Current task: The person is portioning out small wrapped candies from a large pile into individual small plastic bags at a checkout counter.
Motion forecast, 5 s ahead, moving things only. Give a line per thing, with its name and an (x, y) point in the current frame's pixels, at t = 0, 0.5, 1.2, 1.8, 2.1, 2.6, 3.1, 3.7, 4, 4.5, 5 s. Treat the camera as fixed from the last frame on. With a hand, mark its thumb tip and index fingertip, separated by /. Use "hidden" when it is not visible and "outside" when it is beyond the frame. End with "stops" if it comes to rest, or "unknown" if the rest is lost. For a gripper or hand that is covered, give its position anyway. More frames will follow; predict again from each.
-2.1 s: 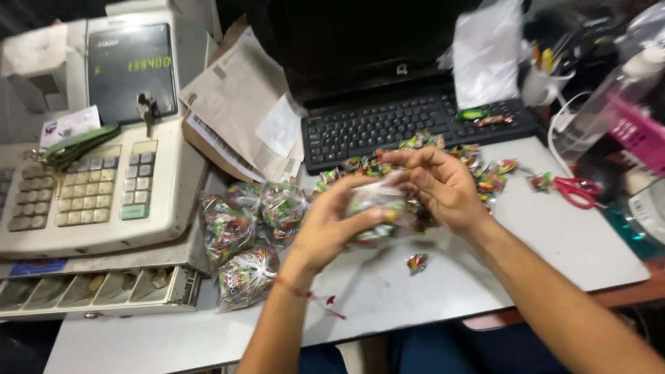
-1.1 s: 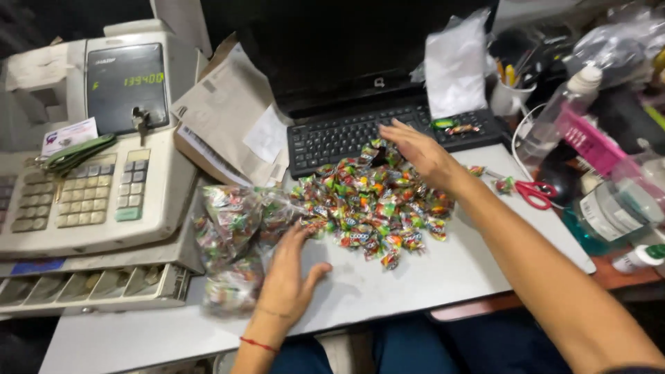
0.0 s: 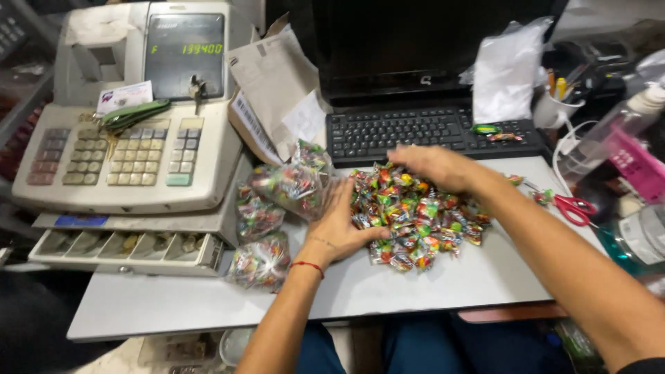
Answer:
pile of wrapped candies: (414, 216) (430, 220) stops
red-handled scissors: (568, 206) (568, 206) (568, 206) (543, 199) (544, 177) (551, 196) stops
small open clear plastic bag: hidden hidden hidden hidden hidden (519, 34) (503, 44) outside (425, 146) (378, 329) (349, 370)
left hand: (396, 232)/(351, 177) (414, 205)/(391, 170) (396, 213)/(390, 175) (387, 206)/(388, 177) (388, 204)/(391, 179) (390, 206)/(393, 175) (388, 198)/(389, 172) (389, 207)/(375, 166) (433, 227)/(386, 154) (392, 307)/(389, 267) (296, 342)/(296, 343)
right hand: (411, 160)/(392, 160) (475, 161)/(442, 154) (527, 191)/(492, 175) (534, 203)/(530, 191) (536, 177)/(531, 175) (540, 23)/(531, 16) (514, 29)/(523, 29) outside (447, 201)/(422, 156) (409, 281)/(400, 224) (407, 341)/(400, 328)

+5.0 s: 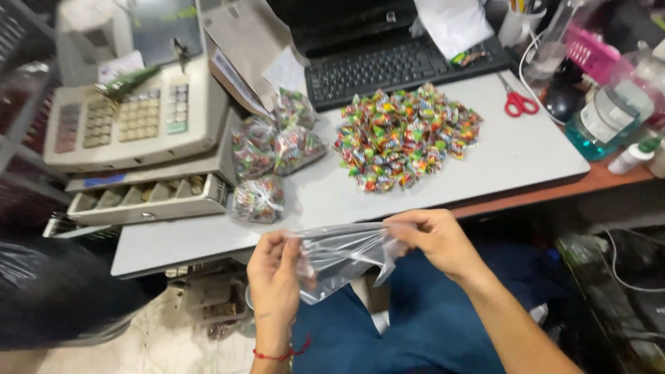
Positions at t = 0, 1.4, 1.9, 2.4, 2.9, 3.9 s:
small open clear plastic bag: (343, 258) (379, 267) (390, 235) (423, 245) (390, 190) (335, 154)
left hand: (295, 238)/(296, 241) (352, 285)/(355, 271) (360, 233)/(358, 225) (386, 242)/(392, 232) (355, 185)/(369, 176) (312, 155)/(320, 136)
right hand: (390, 231)/(385, 224) (406, 258)/(391, 231) (419, 224)/(400, 187) (462, 242)/(441, 190) (425, 181)/(415, 144) (353, 130)/(331, 87)

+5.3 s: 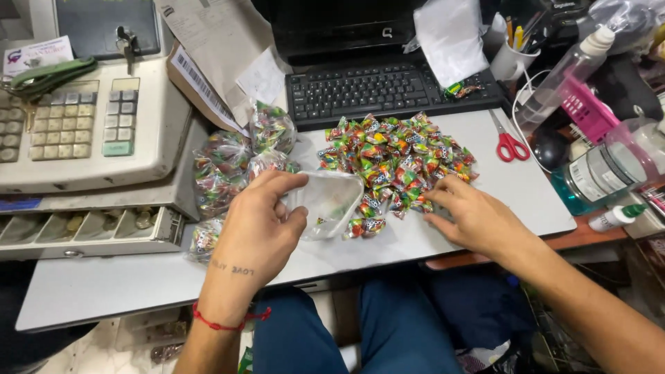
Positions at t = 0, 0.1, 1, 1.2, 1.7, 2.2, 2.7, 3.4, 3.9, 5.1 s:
small open clear plastic bag: (328, 205) (331, 203) (326, 202) (324, 203) (328, 204) (317, 209) (321, 205) (304, 206) stops
wrapped candy: hidden hidden (445, 212) (445, 212) (452, 213) (311, 209) hidden hidden hidden hidden
left hand: (298, 213)/(303, 183) (301, 213)/(307, 181) (297, 208)/(309, 176) (293, 209)/(305, 177) (300, 210)/(308, 178) (295, 210)/(302, 179) (293, 211)/(301, 180) (261, 198)/(288, 176) (265, 196)/(285, 175) (268, 199)/(287, 177)
right hand: (430, 218)/(428, 201) (428, 218)/(425, 210) (331, 175)/(320, 172) (374, 169)/(365, 144) (443, 223)/(450, 213) (325, 209)/(329, 191) (377, 239)/(378, 224) (316, 186)/(315, 168) (360, 237)/(354, 226) (446, 170)/(441, 160)

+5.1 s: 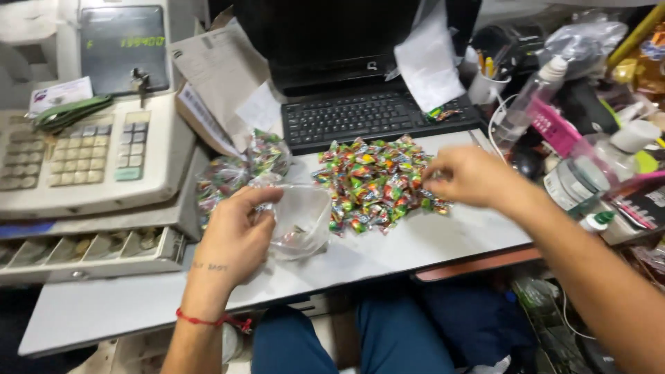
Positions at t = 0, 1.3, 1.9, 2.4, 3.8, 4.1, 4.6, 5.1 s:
small open clear plastic bag: (299, 221) (299, 232) (326, 218) (336, 221) (356, 229) (345, 231) (336, 233) (334, 219)
left hand: (264, 216)/(282, 195) (271, 227)/(262, 210) (285, 217)/(273, 192) (286, 211)/(271, 185) (332, 223)/(323, 216) (303, 211)/(317, 213) (305, 222)/(318, 191) (297, 226)/(310, 189)
right hand: (430, 186)/(425, 177) (325, 222)/(307, 200) (358, 180)/(348, 170) (385, 214)/(380, 205) (418, 181)/(414, 173) (410, 220)/(415, 213) (338, 214)/(336, 208) (343, 186)/(339, 180)

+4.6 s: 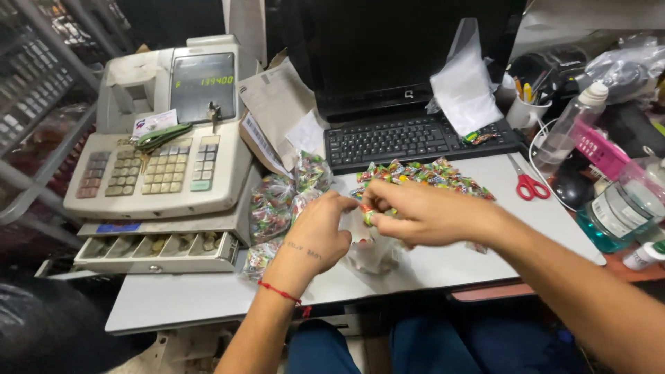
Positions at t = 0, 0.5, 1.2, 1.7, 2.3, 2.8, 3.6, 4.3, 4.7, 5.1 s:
small open clear plastic bag: (371, 244) (369, 230) (376, 233) (363, 237) (367, 232) (370, 233) (374, 234) (374, 234) (370, 239) (370, 239)
wrapped candy: (478, 246) (478, 246) (457, 223) (367, 217) hidden hidden hidden hidden hidden hidden
right hand: (373, 223)/(371, 219) (379, 200)/(375, 195) (457, 232)/(450, 220) (381, 210)/(343, 182) (482, 218)/(480, 207) (442, 196)/(435, 185) (424, 175)/(402, 164) (450, 185)/(441, 170) (366, 207)/(352, 198) (421, 178)/(416, 170)

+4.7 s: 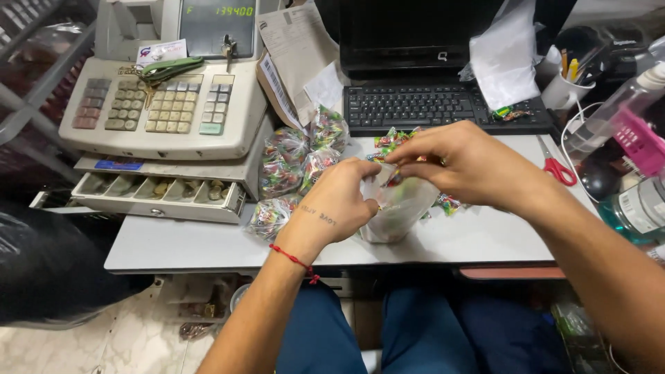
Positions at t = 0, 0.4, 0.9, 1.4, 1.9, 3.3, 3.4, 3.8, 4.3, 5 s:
small open clear plastic bag: (395, 208) (395, 207) (400, 208) (392, 207) (395, 208) (397, 216) (392, 216) (408, 208) (411, 211) (407, 216)
wrapped candy: (505, 199) (505, 199) (511, 193) (404, 172) hidden hidden hidden hidden hidden hidden
left hand: (370, 202)/(379, 168) (369, 205)/(380, 170) (379, 204)/(383, 171) (366, 202)/(375, 167) (371, 204)/(377, 169) (385, 206)/(387, 171) (387, 206)/(390, 172) (393, 204)/(393, 170) (393, 205)/(392, 169) (391, 209)/(392, 170)
right hand: (400, 173)/(385, 161) (460, 148)/(454, 139) (501, 203)/(505, 193) (411, 178)/(406, 173) (427, 182)/(414, 156) (409, 188)/(397, 182) (415, 201)/(402, 179) (441, 166)/(422, 142) (475, 197)/(476, 176) (420, 193)/(397, 153)

